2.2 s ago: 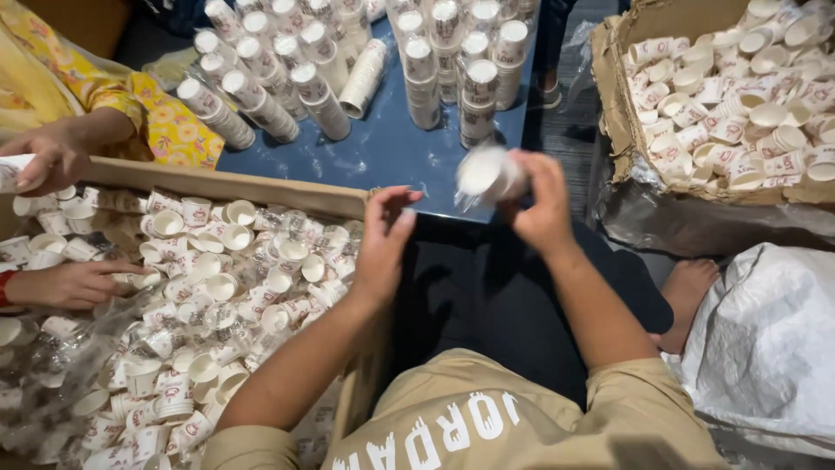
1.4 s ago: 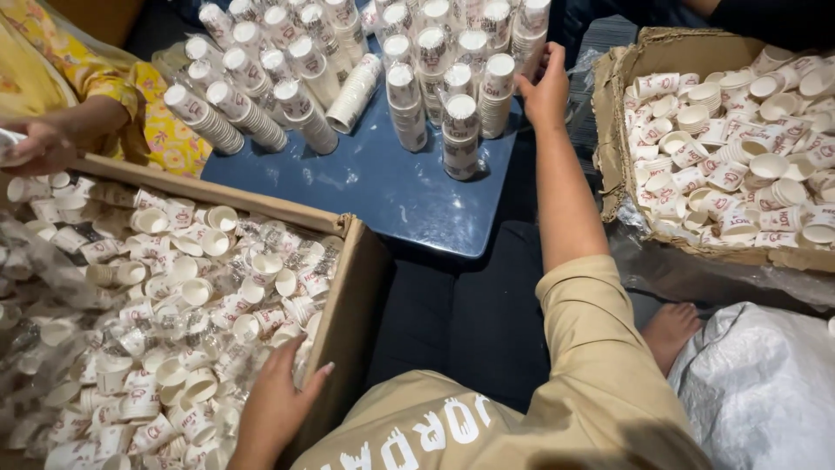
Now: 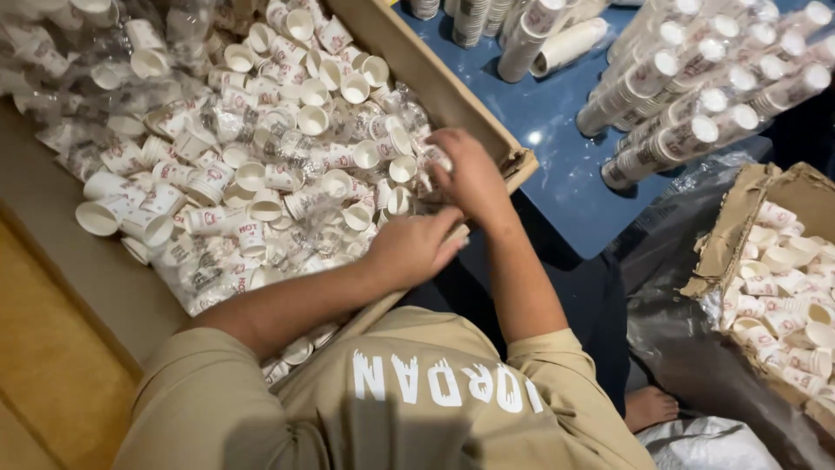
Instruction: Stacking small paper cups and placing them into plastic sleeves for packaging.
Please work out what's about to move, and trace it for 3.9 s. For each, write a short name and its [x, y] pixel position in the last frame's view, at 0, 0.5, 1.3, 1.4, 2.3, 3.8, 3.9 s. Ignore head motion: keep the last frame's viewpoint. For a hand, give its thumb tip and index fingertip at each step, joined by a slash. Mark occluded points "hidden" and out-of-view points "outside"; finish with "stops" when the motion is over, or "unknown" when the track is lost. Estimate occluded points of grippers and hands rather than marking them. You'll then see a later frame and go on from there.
left hand: [457, 246]/[454, 208] [415, 182]/[417, 161] [413, 168]/[408, 154] [392, 146]/[387, 143] [380, 187]/[376, 126] [216, 140]/[190, 132] [179, 142]/[144, 135]
right hand: [428, 177]/[425, 155] [442, 143]/[442, 125] [418, 189]/[410, 140] [420, 182]/[425, 136] [427, 180]/[430, 121] [418, 185]/[425, 144] [416, 187]/[423, 146]

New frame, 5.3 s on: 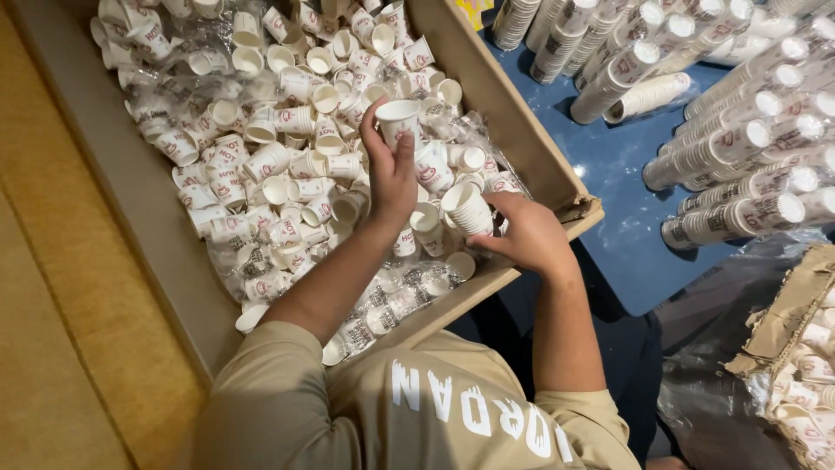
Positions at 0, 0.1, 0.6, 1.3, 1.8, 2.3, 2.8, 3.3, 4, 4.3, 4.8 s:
tall stack of nested paper cups: [468, 210] [471, 206] [480, 197] [484, 201] [486, 193] [505, 213] [511, 172] [499, 175] [465, 208] [470, 196] [468, 190]
white paper cup with red print: [398, 124] [430, 137] [452, 147] [478, 168] hidden hidden hidden hidden hidden hidden hidden
white paper cup with red print: hidden hidden hidden hidden hidden hidden [411, 170] [426, 155] hidden hidden hidden
left hand: [415, 136]/[398, 104] [427, 148]/[404, 113] [458, 168]/[452, 130] [471, 183]/[466, 146] [468, 185]/[475, 143] [480, 235]/[516, 210] [420, 183]/[411, 154] [415, 160]/[430, 143] [441, 184]/[451, 162] [395, 196]/[373, 169] [413, 229]/[414, 202]
right hand: [472, 235]/[483, 193] [472, 241]/[481, 198] [479, 229]/[492, 189] [479, 228]/[497, 186] [480, 229]/[498, 189] [484, 246]/[485, 211] [497, 207]/[520, 172] [500, 210]/[519, 171] [485, 238]/[480, 197] [481, 232]/[488, 188] [479, 228]/[487, 184]

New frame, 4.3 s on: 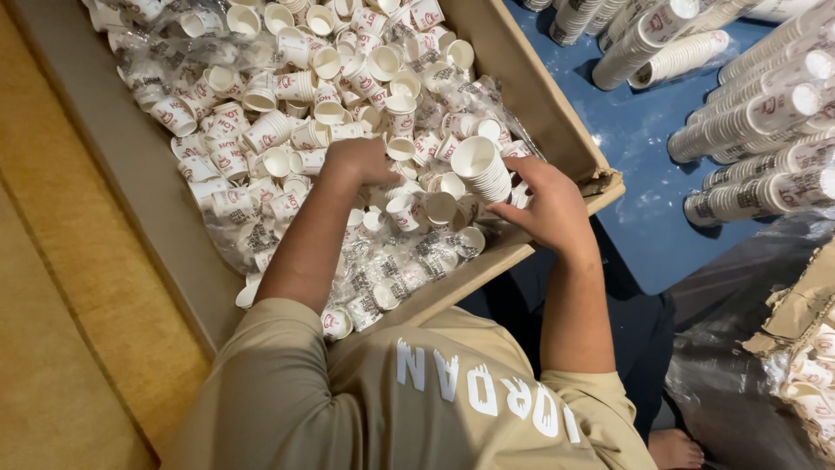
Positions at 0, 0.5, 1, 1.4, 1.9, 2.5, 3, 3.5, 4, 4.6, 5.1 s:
tall stack of nested paper cups: [483, 170] [482, 163] [490, 156] [478, 163] [478, 149] [493, 136] [550, 123] [564, 120] [585, 122] [576, 143] [562, 157]
short stack of paper cups: hidden [441, 188] [417, 95] [453, 122] hidden hidden hidden hidden hidden hidden hidden
clear plastic sleeve: hidden hidden hidden hidden hidden [459, 87] [459, 87] [472, 97] [503, 148] [495, 165] [493, 169]
left hand: [403, 168]/[380, 140] [422, 203]/[423, 175] [406, 91]/[378, 33] [458, 139]/[488, 105] [465, 143]/[461, 78] [495, 180]/[472, 112] [453, 112]/[446, 69] [458, 121]/[467, 107] [478, 158]/[484, 125] [489, 184]/[481, 149] [497, 194]/[503, 135]
right hand: [493, 208]/[503, 161] [492, 204]/[501, 156] [498, 198]/[512, 155] [497, 206]/[507, 166] [496, 205]/[505, 162] [493, 200]/[539, 117] [514, 179]/[559, 124] [522, 171]/[577, 121] [530, 167]/[592, 126] [525, 173]/[564, 139] [510, 194]/[567, 131]

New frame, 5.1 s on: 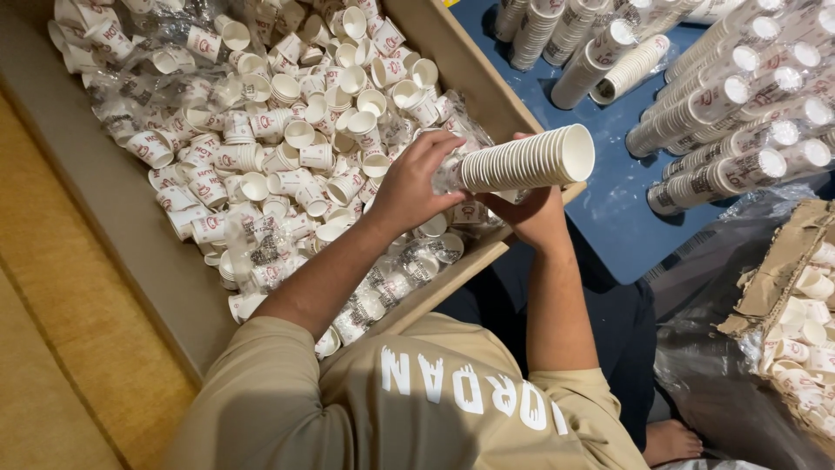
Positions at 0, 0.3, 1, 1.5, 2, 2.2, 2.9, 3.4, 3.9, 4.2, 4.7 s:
tall stack of nested paper cups: [519, 161] [512, 159] [501, 158] [493, 171] [469, 179] [468, 176] [433, 181] [459, 163] [471, 190] [424, 197] [395, 205]
clear plastic sleeve: [450, 175] [448, 178] [445, 186] [439, 192] [434, 190] [436, 185] [412, 180] [464, 159] [479, 186] [423, 197] [394, 205]
left hand: [464, 201]/[463, 145] [461, 196]/[466, 144] [468, 203]/[469, 144] [466, 212]/[472, 156] [465, 205]/[470, 155] [468, 202]/[470, 145] [485, 243]/[506, 196] [469, 187]/[459, 131] [479, 207]/[470, 190] [415, 152]/[416, 161] [380, 119]/[380, 132]
right hand: [476, 199]/[521, 136] [470, 195]/[499, 137] [470, 200]/[490, 158] [518, 178]/[537, 151] [479, 199]/[502, 186] [475, 200]/[492, 176] [488, 185]/[515, 127] [497, 180]/[515, 140] [499, 180]/[502, 179] [509, 176]/[512, 154] [495, 182]/[501, 162]

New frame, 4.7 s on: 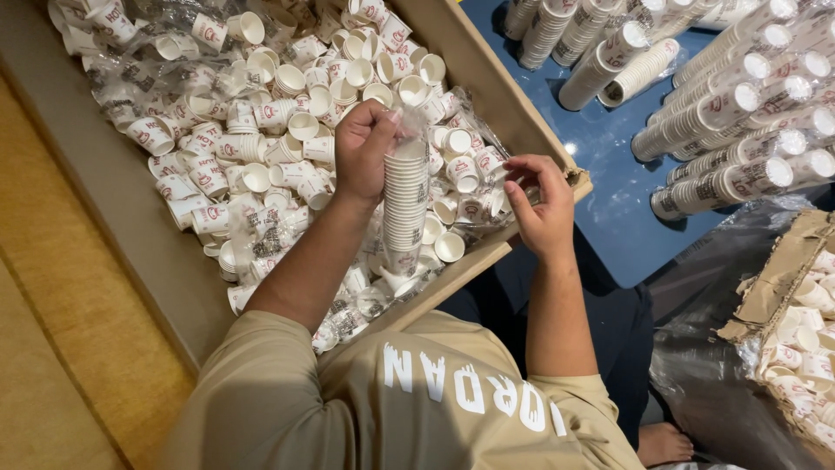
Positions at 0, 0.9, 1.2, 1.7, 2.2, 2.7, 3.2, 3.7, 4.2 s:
tall stack of nested paper cups: [404, 202] [415, 216] [443, 215] [414, 203] [688, 156] [683, 136] [698, 109] [705, 113] [680, 160]
clear plastic sleeve: [404, 202] [415, 216] [443, 215] [414, 203] [688, 156] [683, 136] [698, 109] [705, 113] hidden
left hand: [392, 114]/[391, 128] [427, 152]/[413, 146] [466, 197]/[432, 190] [359, 115]/[397, 135] [415, 144]/[414, 139] [422, 148]/[423, 142] [421, 147]/[424, 142] [407, 132]/[414, 134] [412, 135]/[420, 138]
right hand: [505, 183]/[512, 162] [420, 231]/[442, 198] [445, 219]/[484, 177] [439, 226]/[438, 172] [613, 170]/[668, 161] [635, 154]/[674, 161] [652, 126]/[692, 133] [631, 181]/[687, 169] [636, 181]/[678, 176]

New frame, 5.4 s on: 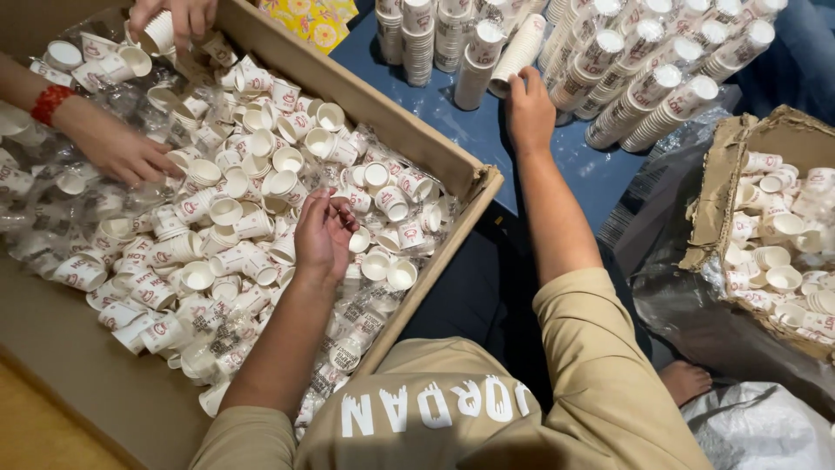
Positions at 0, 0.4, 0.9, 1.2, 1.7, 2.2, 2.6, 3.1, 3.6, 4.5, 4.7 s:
sleeved stack of paper cups: [478, 65] [478, 65] [478, 65] [478, 65] [478, 65] [495, 56] [509, 49] [495, 47] stops
small bunch of paper cups: hidden hidden hidden hidden hidden hidden [388, 204] [388, 204] [370, 194] [377, 212] [377, 216]
left hand: [322, 195]/[332, 192] [328, 197]/[334, 197] [331, 197]/[338, 196] [331, 197]/[339, 196] [333, 197]/[340, 196] [333, 199]/[341, 198] [332, 200]/[339, 197] [359, 212]/[348, 200] [362, 205]/[357, 187] [365, 208]/[350, 182] [366, 214]/[358, 192]
right hand: [510, 93]/[512, 74] [507, 105]/[508, 97] [493, 123]/[493, 114] [496, 118]/[496, 111] [492, 116]/[494, 101] [469, 130]/[468, 95] [478, 122]/[490, 86] [501, 106]/[501, 99] [373, 220]/[359, 176] [387, 229]/[379, 192] [387, 233]/[380, 197]

